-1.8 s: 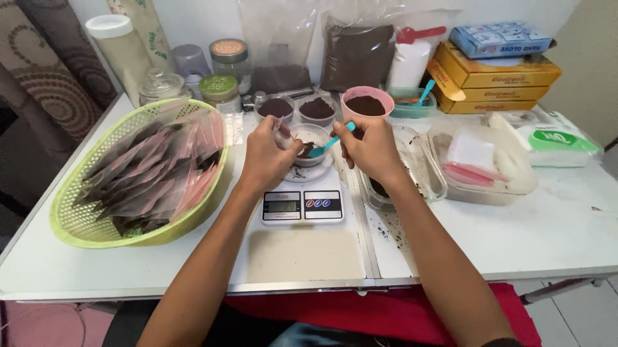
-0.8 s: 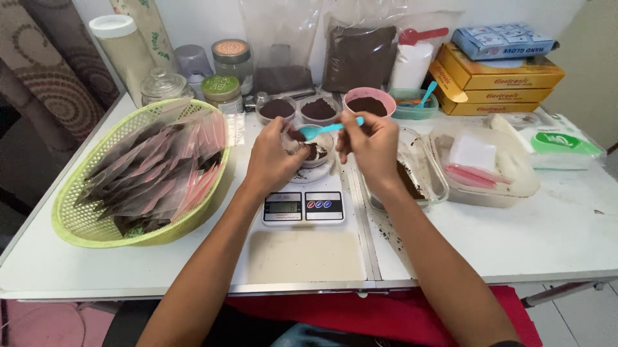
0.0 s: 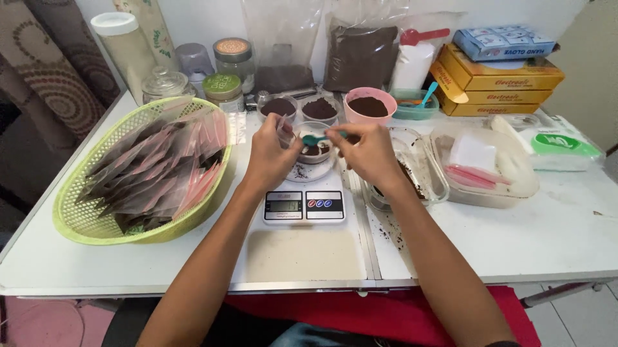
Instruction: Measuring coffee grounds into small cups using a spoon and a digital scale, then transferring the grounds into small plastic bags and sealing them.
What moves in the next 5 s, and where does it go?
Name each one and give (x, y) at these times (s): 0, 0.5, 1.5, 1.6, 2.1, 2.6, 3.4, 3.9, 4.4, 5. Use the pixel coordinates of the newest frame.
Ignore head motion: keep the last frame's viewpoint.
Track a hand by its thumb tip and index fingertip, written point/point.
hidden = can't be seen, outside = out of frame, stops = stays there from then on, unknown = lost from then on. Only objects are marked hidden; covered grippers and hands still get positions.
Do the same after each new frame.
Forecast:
teal plastic measuring spoon: (323, 138) (330, 144) (324, 132) (315, 136) (340, 128) (321, 139) (325, 126) (323, 147) (326, 131) (317, 145)
small clear zip bag: (286, 132) (283, 132) (292, 139) (294, 142) (287, 135) (285, 130) (290, 133) (289, 134) (290, 136) (293, 139)
left hand: (299, 142)/(291, 132) (296, 140)/(288, 130) (311, 149)/(300, 132) (313, 149)/(301, 133) (297, 143)/(289, 130) (296, 133)/(291, 126) stops
right hand: (329, 131)/(329, 134) (336, 131)/(333, 137) (334, 119)/(329, 126) (320, 131)/(318, 132) (348, 116)/(344, 120) (331, 143)/(323, 135) (333, 132)/(328, 128) (334, 152)/(327, 146) (333, 139)/(329, 137) (320, 151)/(319, 152)

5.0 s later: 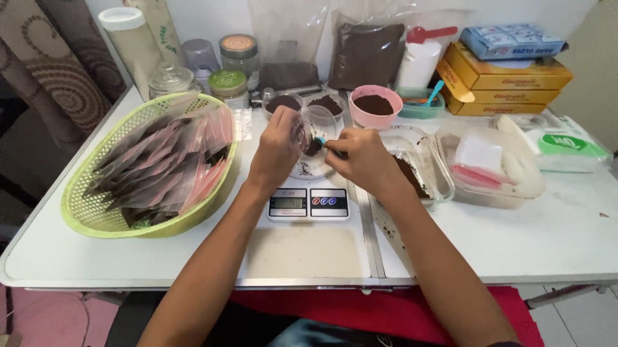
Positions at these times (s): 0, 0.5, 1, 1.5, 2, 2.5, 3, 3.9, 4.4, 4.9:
teal plastic measuring spoon: (323, 143) (328, 136) (324, 138) (323, 134) (322, 127) (318, 133) (329, 139) (320, 140) (333, 130) (338, 122)
small clear zip bag: (298, 136) (297, 132) (289, 128) (290, 129) (291, 130) (288, 126) (288, 126) (281, 124) (281, 126) (287, 130)
left hand: (302, 132)/(301, 123) (300, 132)/(300, 125) (293, 126)/(291, 120) (291, 126)/(295, 121) (293, 125)/(297, 117) (291, 121)/(295, 112) (292, 122)/(294, 111) (294, 132)/(290, 122) (294, 134)/(289, 124) (301, 138)/(291, 128)
right hand: (325, 149)/(324, 149) (329, 139)/(330, 139) (330, 147)/(328, 144) (332, 143)/(328, 141) (333, 140)/(328, 136) (330, 145)/(325, 140) (332, 142)/(329, 142) (331, 141)/(327, 136) (348, 128)/(344, 125) (349, 119)/(343, 117)

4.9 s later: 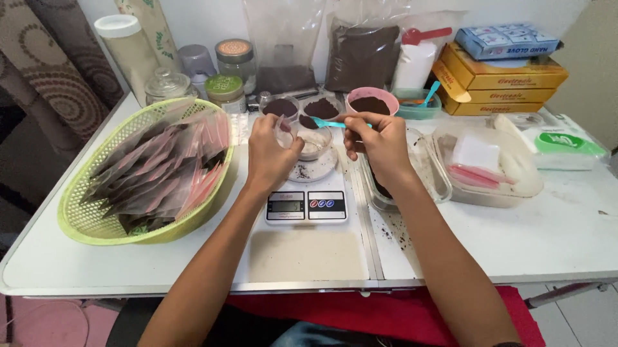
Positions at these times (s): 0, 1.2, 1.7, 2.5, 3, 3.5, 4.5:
teal plastic measuring spoon: (334, 124) (340, 118) (323, 134) (323, 119) (314, 137) (314, 131) (323, 124)
small clear plastic cup: (312, 140) (311, 139) (314, 135) (314, 127) (314, 123) (310, 119) (312, 115)
left hand: (299, 141)/(288, 130) (294, 139)/(288, 127) (294, 137)/(288, 129) (297, 125)/(292, 124) stops
right hand: (345, 120)/(340, 119) (354, 113)/(349, 111) (331, 140)/(325, 130) (333, 131)/(325, 127) (327, 145)/(320, 144) (326, 143)/(319, 141) (326, 138)/(325, 136)

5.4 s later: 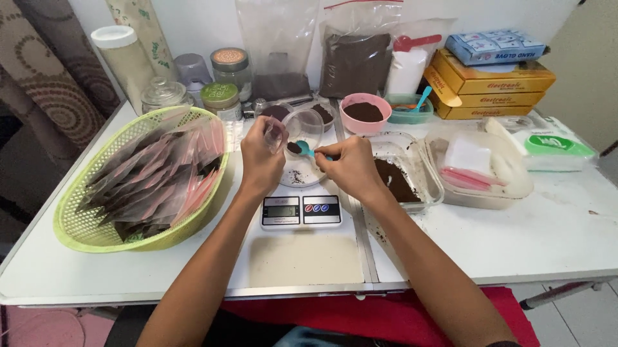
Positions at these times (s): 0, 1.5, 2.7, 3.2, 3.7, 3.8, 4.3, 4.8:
teal plastic measuring spoon: (313, 153) (315, 137) (306, 144) (308, 143) (302, 140) (299, 140) (328, 122) (328, 136)
small clear plastic cup: (303, 131) (300, 144) (301, 142) (304, 148) (305, 154) (305, 150) (302, 141) (305, 154)
small clear zip bag: (274, 137) (269, 137) (280, 143) (286, 143) (286, 143) (286, 142) (279, 142) (274, 141)
left hand: (284, 136)/(283, 130) (283, 144)/(277, 135) (292, 151)/(283, 135) (299, 148)/(290, 138) (301, 148)/(291, 138) (299, 145)/(290, 136) (288, 145)/(280, 136) (282, 148)/(279, 138)
right hand: (318, 155)/(314, 152) (326, 137)/(323, 134) (314, 140)/(313, 137) (309, 140)/(309, 131) (307, 140)/(301, 134) (309, 141)/(303, 131) (347, 115)/(340, 119) (337, 133)/(332, 131)

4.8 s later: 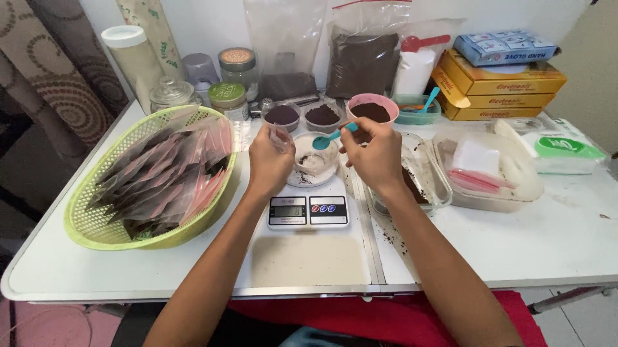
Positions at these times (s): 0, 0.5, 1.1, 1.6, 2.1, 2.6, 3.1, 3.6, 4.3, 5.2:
teal plastic measuring spoon: (335, 135) (319, 139) (314, 149) (318, 138) (323, 142) (360, 123) (431, 171) (433, 198) (433, 192) (433, 192)
small clear plastic cup: (312, 153) (316, 147) (316, 136) (315, 130) (314, 127) (311, 127) (312, 129) (313, 130) (329, 125) (336, 129)
small clear zip bag: (281, 140) (283, 139) (281, 136) (279, 135) (279, 134) (279, 134) (281, 136) (280, 136) (289, 137) (293, 153)
left hand: (289, 148)/(286, 138) (294, 141)/(290, 137) (298, 135)/(293, 132) (298, 133)/(289, 130) (299, 131)/(290, 130) (296, 130)/(287, 129) (299, 136)/(290, 132) (300, 133)/(291, 132) (313, 131)/(302, 129) (318, 134)/(307, 131)
right hand: (344, 133)/(340, 130) (330, 144)/(326, 141) (325, 156)/(320, 154) (327, 148)/(324, 146) (326, 145)/(323, 137) (370, 120)/(364, 118) (431, 167)/(431, 168) (434, 188)/(429, 189) (411, 130)/(447, 109) (365, 146)/(386, 102)

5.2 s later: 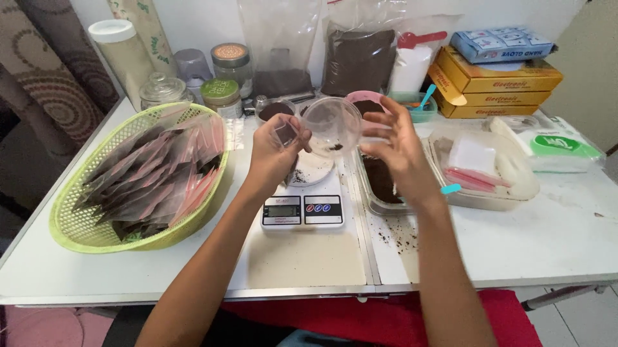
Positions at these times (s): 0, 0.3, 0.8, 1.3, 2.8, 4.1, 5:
small clear plastic cup: (331, 126) (360, 144) (396, 158) (415, 167) (376, 100) (290, 150) (290, 150)
small clear zip bag: (288, 151) (307, 156) (343, 155) (364, 159) (361, 142) (314, 119) (300, 137)
left hand: (313, 131)/(302, 129) (335, 145)/(325, 141) (373, 144)/(368, 139) (397, 146)/(384, 151) (381, 159)/(361, 135) (308, 92)/(302, 89) (302, 101)/(299, 100)
right hand: (361, 145)/(383, 98) (385, 179)/(354, 102) (404, 202)/(368, 124) (425, 211)/(392, 134) (374, 126)/(362, 64) (312, 87)/(323, 88) (298, 92)/(303, 95)

